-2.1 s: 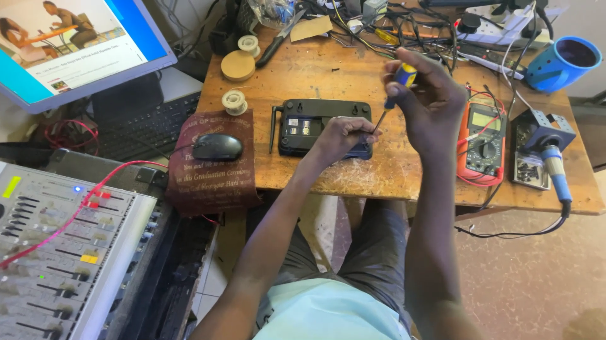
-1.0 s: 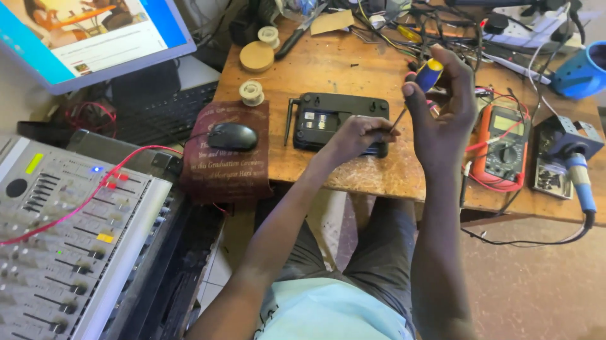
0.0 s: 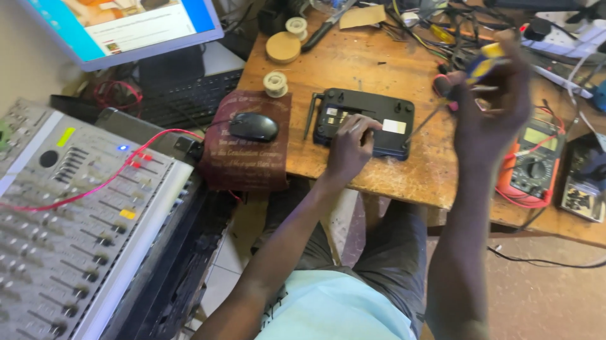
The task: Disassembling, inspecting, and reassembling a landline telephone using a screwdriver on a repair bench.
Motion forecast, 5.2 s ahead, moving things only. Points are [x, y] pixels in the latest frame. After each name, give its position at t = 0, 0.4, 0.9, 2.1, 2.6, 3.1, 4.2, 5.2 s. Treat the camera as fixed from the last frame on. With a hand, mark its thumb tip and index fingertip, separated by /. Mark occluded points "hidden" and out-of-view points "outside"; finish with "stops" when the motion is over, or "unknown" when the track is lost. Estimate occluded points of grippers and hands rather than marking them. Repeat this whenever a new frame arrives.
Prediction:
blue and yellow screwdriver: [458, 87] [437, 126] [420, 84] hidden [397, 91] stops
left hand: [369, 134]/[380, 129] [343, 120]/[352, 105] [315, 106]/[316, 87] [325, 104]/[317, 88] [312, 96]/[311, 82] [321, 102]/[316, 85] [319, 115]/[319, 95] [323, 115]/[312, 83]
right hand: [453, 66]/[497, 42] [430, 74]/[444, 45] [411, 91]/[423, 76] [419, 90]/[421, 85] [413, 102]/[418, 97] [406, 104]/[413, 95] [343, 113]/[344, 100] [383, 115]/[404, 96]

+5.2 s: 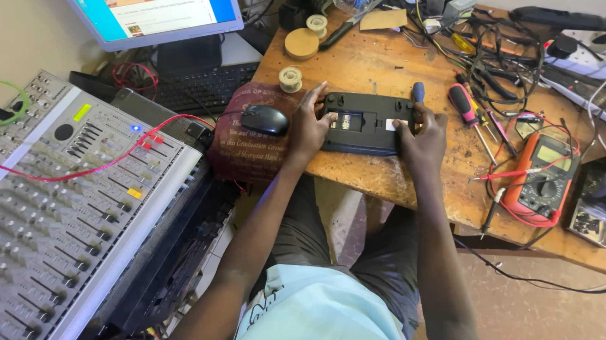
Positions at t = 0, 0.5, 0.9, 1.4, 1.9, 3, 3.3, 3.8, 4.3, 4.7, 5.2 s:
left hand: [335, 118]/[327, 85] [327, 121]/[322, 92] [326, 134]/[313, 97] [323, 133]/[309, 92] [327, 120]/[318, 88] [324, 118]/[311, 88] stops
right hand: [395, 123]/[418, 106] [400, 126]/[419, 111] [398, 132]/[417, 118] [399, 129]/[420, 116] [398, 131]/[420, 114] [338, 118]/[335, 123] [336, 117]/[335, 123] [333, 118]/[333, 122] [339, 119]/[337, 124] [339, 118]/[334, 123] [345, 117]/[335, 116]

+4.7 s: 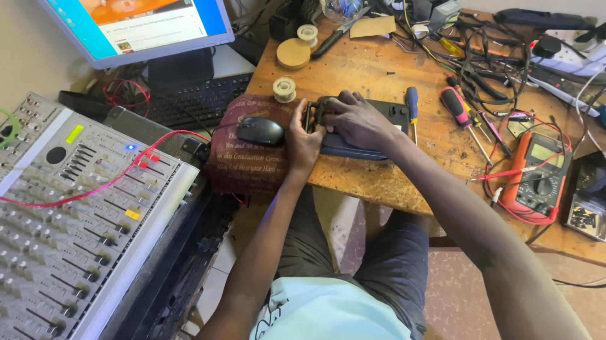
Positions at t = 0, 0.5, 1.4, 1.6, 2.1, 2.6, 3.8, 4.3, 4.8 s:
left hand: [320, 126]/[305, 97] [319, 125]/[305, 97] [321, 126]/[305, 98] [320, 126]/[305, 98] [318, 126]/[305, 98] [320, 127]/[305, 98] [322, 123]/[306, 96] [316, 125]/[310, 99] [329, 139]/[332, 129]
right hand: [332, 124]/[328, 129] [338, 122]/[328, 122] [335, 122]/[327, 127] [334, 123]/[329, 129] [337, 125]/[329, 130] [331, 122]/[325, 129] [328, 124]/[324, 128] [345, 119]/[333, 121] [357, 153]/[361, 133]

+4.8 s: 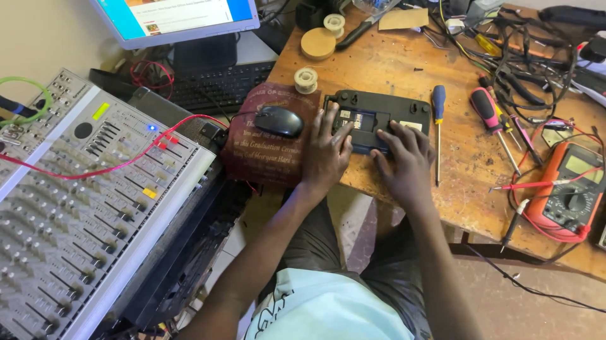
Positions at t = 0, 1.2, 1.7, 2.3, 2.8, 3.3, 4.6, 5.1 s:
left hand: [347, 136]/[351, 126] [337, 129]/[331, 109] [340, 128]/[336, 113] [341, 129]/[337, 114] [341, 128]/[338, 114] [341, 128]/[339, 113] [356, 125]/[333, 96] [345, 124]/[327, 97]
right hand: [374, 153]/[380, 132] [354, 131]/[346, 123] [353, 131]/[346, 123] [354, 134]/[348, 123] [353, 132]/[347, 124] [352, 132]/[346, 124] [420, 139]/[435, 129] [412, 139]/[432, 127]

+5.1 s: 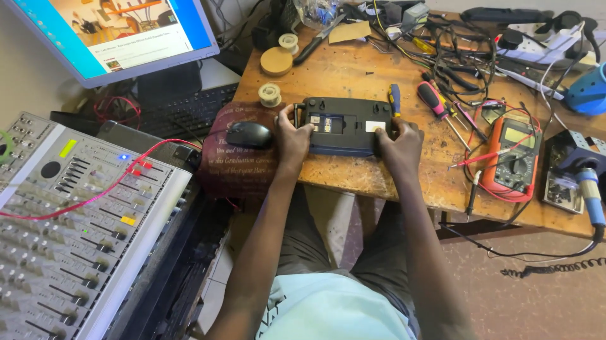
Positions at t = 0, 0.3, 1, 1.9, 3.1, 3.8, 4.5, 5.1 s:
black landline telephone base: [347, 127] [351, 125] [370, 88] [354, 126] [367, 124] [383, 127] stops
left hand: [312, 127]/[292, 106] [318, 124]/[296, 104] [333, 105]/[323, 103] [307, 123]/[303, 107] [325, 130]/[319, 111] [412, 163]/[423, 147] [584, 207]/outside [601, 207]/outside
right hand: [374, 132]/[389, 120] [326, 157]/[331, 117] [376, 101]/[393, 90] [403, 154]/[405, 159] [431, 141]/[427, 133] [438, 170]/[439, 158] outside outside

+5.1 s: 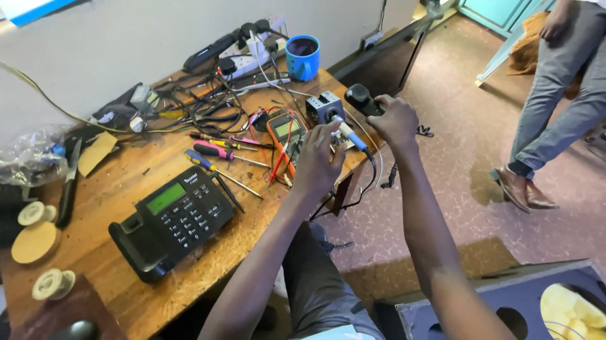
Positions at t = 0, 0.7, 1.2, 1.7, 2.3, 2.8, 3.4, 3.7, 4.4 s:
black telephone handset with coiled cord: [371, 104] [298, 94] [234, 136] [295, 100] [344, 105] [341, 91] [369, 92] [326, 122] [246, 138]
left hand: [343, 146]/[340, 122] [300, 141]/[302, 118] [255, 183]/[237, 155] [324, 181]/[324, 166] [363, 159]/[364, 165] [359, 159]/[366, 156] [365, 183]/[362, 171] [359, 164]/[355, 153] [262, 200]/[272, 192]
right hand: [368, 118]/[373, 102] [296, 121]/[298, 104] [235, 159]/[234, 146] [291, 119]/[291, 108] [345, 107]/[328, 101] [329, 112]/[329, 93] [350, 119]/[358, 92] [319, 147]/[317, 124] [232, 138]/[231, 151]

